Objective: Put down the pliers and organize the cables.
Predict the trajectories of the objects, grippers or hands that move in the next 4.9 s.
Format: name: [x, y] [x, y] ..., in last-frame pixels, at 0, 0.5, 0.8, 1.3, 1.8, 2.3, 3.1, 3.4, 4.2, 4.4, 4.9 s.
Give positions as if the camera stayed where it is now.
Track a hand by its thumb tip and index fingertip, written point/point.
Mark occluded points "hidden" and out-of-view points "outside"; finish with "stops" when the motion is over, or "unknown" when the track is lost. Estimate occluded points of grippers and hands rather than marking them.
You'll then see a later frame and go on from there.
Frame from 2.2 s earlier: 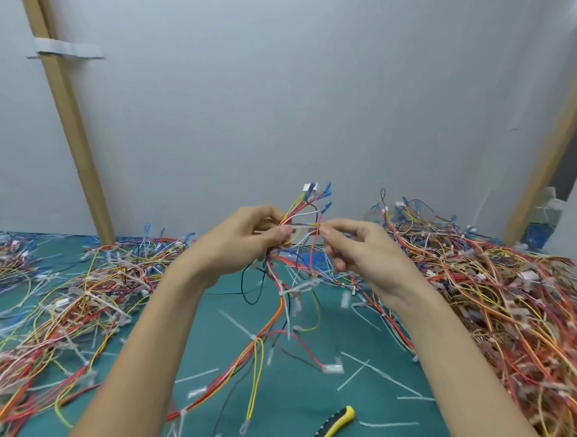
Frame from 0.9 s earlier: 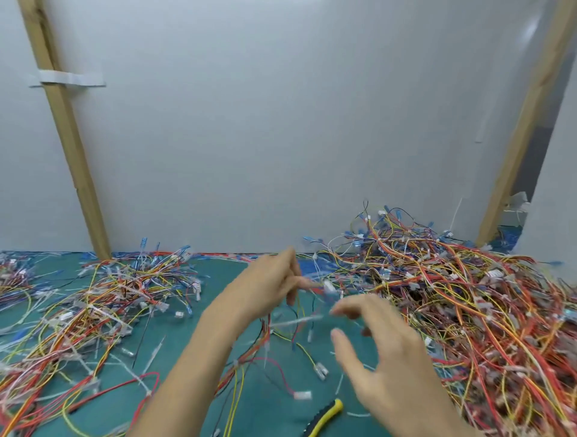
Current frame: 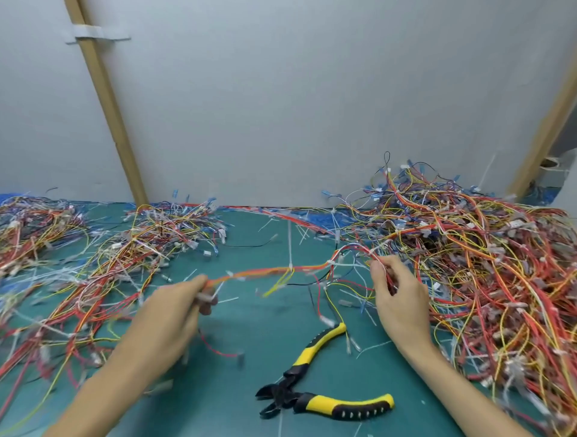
multicolored wire harness: [284, 269] [269, 262] [282, 261] [302, 260] [282, 262] [284, 248] [290, 271] [289, 269] [277, 267] [276, 266] [276, 243]
left hand: [195, 300]/[210, 303] [177, 256]/[188, 261] [285, 218]/[284, 218] [296, 261]/[300, 267] [307, 277]/[318, 285] [297, 270]/[293, 282] [293, 284]/[290, 281] [292, 285]/[289, 285] [283, 281]/[279, 279] [283, 279]/[279, 278] [288, 255]/[287, 252]
right hand: [375, 262]/[370, 273] [361, 271]/[353, 280] [358, 271]/[351, 281] [361, 269]/[353, 280] [360, 269]/[338, 285] [363, 275]/[343, 274] [371, 277]/[366, 279] [368, 279]/[366, 282] [360, 307]/[358, 305] [343, 314]/[348, 304] [346, 277]/[335, 280]

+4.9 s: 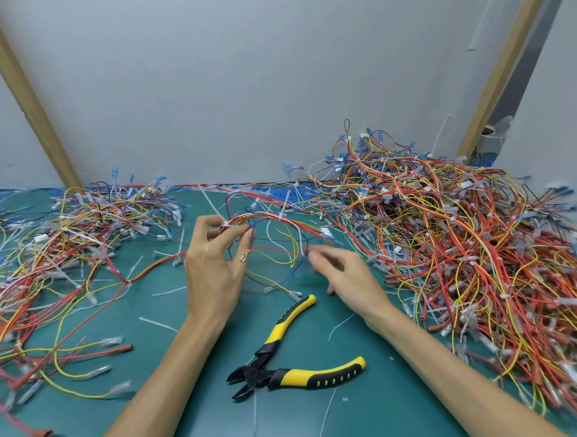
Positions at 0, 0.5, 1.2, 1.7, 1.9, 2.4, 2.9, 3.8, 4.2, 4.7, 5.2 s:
multicolored wire harness: [236, 220] [230, 222] [227, 228] [234, 229] [238, 231] [249, 237] [251, 237] [285, 262] [290, 261] [296, 265] [296, 265]
left hand: [250, 232]/[249, 229] [243, 234]/[242, 231] [239, 242]/[241, 238] [242, 244]/[244, 237] [246, 246]/[247, 242] [257, 248]/[256, 257] [267, 251]/[267, 253] [287, 263]/[279, 265] [272, 258]/[274, 267] [293, 266]/[295, 268] [294, 266]/[297, 270]
right hand: [313, 249]/[302, 253] [347, 227]/[340, 234] [339, 253]/[337, 263] [315, 264]/[318, 266] [327, 247]/[327, 258] [341, 235]/[335, 254] [331, 227]/[317, 236] [312, 260]/[315, 253] [307, 263]/[311, 255] [312, 265]/[324, 258] [313, 267]/[321, 251]

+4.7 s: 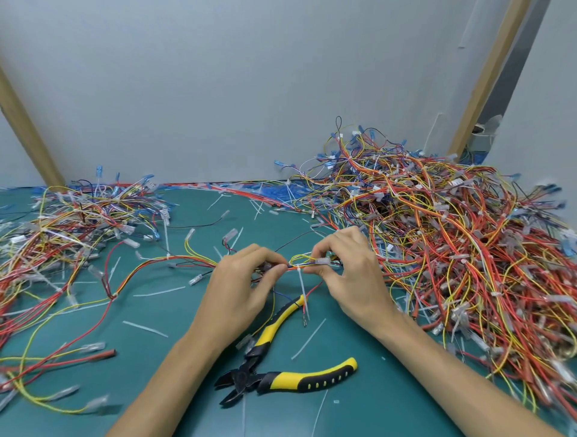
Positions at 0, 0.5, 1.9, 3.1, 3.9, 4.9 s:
multicolored wire harness: [287, 265] [287, 264] [239, 253] [246, 264] [258, 241] [221, 215]
left hand: [283, 265]/[285, 267] [285, 266]/[287, 270] [241, 255]/[234, 250] [230, 256]/[235, 263] [253, 248]/[249, 239] [212, 220]/[218, 229]
right hand: [303, 264]/[315, 258] [304, 266]/[312, 250] [345, 234]/[351, 232] [294, 264]/[302, 267] [326, 234]/[323, 257] [326, 242]/[330, 247]

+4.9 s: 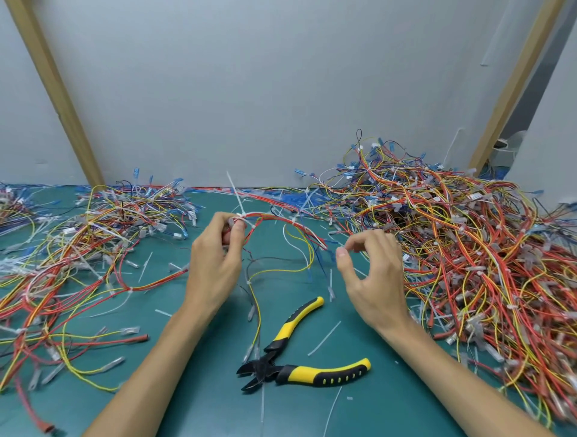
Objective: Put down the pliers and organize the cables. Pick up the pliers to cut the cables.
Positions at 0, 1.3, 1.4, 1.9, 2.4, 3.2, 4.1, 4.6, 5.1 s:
multicolored wire harness: [248, 217] [207, 201] [197, 207] [177, 220] [159, 227] [213, 232] [223, 236] [237, 252] [242, 253]
yellow and black cutting pliers: [290, 357] [290, 357] [290, 357] [290, 357] [290, 357] [290, 357] [341, 182] [323, 247] [318, 253]
left hand: [240, 221]/[244, 230] [192, 205]/[197, 215] [180, 209]/[186, 224] [158, 218]/[160, 242] [138, 230]/[141, 251] [203, 228]/[210, 238] [200, 244]/[221, 241] [215, 271]/[220, 269] [220, 271]/[227, 273]
right hand: [344, 247]/[348, 252] [325, 256]/[320, 281] [337, 257]/[330, 272] [340, 249]/[341, 272] [348, 246]/[354, 272] [296, 376]/[276, 297] [332, 189]/[335, 195] [320, 255]/[326, 239] [315, 260]/[323, 246]

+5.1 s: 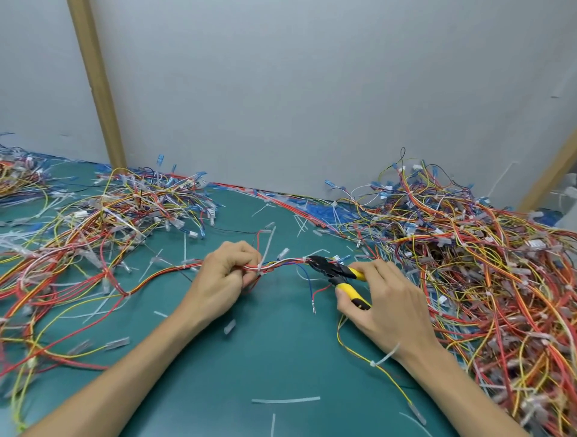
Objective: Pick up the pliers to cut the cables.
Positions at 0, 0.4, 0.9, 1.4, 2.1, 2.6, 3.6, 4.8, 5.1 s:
multicolored wire harness: [261, 268] [265, 273] [264, 276] [265, 275] [265, 276] [265, 275] [299, 284] [304, 262] [298, 265]
yellow and black cutting pliers: [343, 279] [342, 280] [337, 291] [337, 292] [340, 293] [343, 292] [355, 275] [372, 268] [365, 269]
left hand: [234, 284]/[243, 288] [235, 287]/[247, 290] [236, 286]/[247, 291] [236, 286]/[246, 292] [235, 288]/[245, 292] [238, 284]/[251, 289] [295, 285]/[297, 286] [318, 288]/[295, 289] [307, 292]/[307, 285]
right hand: [342, 288]/[353, 273] [339, 291]/[349, 277] [329, 301]/[354, 299] [333, 301]/[359, 303] [338, 304]/[366, 307] [343, 304]/[367, 308] [341, 276]/[339, 285] [350, 273]/[361, 282] [344, 277]/[355, 285]

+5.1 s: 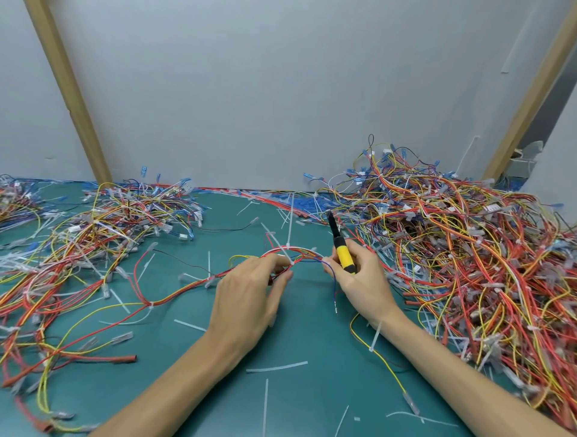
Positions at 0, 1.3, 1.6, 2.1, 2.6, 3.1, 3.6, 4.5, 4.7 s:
multicolored wire harness: [279, 251] [281, 254] [274, 259] [288, 268] [273, 259] [272, 263] [274, 266] stops
yellow and black cutting pliers: [342, 249] [342, 252] [340, 254] [338, 253] [325, 253] [325, 267] [319, 267] [320, 276] [320, 277]
left hand: [289, 274]/[288, 268] [294, 260]/[285, 286] [286, 259]/[274, 242] [295, 270]/[293, 270] [275, 260]/[277, 262] [273, 265]/[277, 266] [274, 266]/[278, 269] [277, 270]/[281, 273] [278, 270]/[281, 273]
right hand: [322, 257]/[334, 263] [322, 266]/[331, 268] [320, 271]/[329, 271] [322, 264]/[338, 269] [328, 268]/[325, 246] [331, 279]/[330, 259] [322, 277]/[325, 260] [340, 291]/[344, 284] [340, 292]/[343, 285]

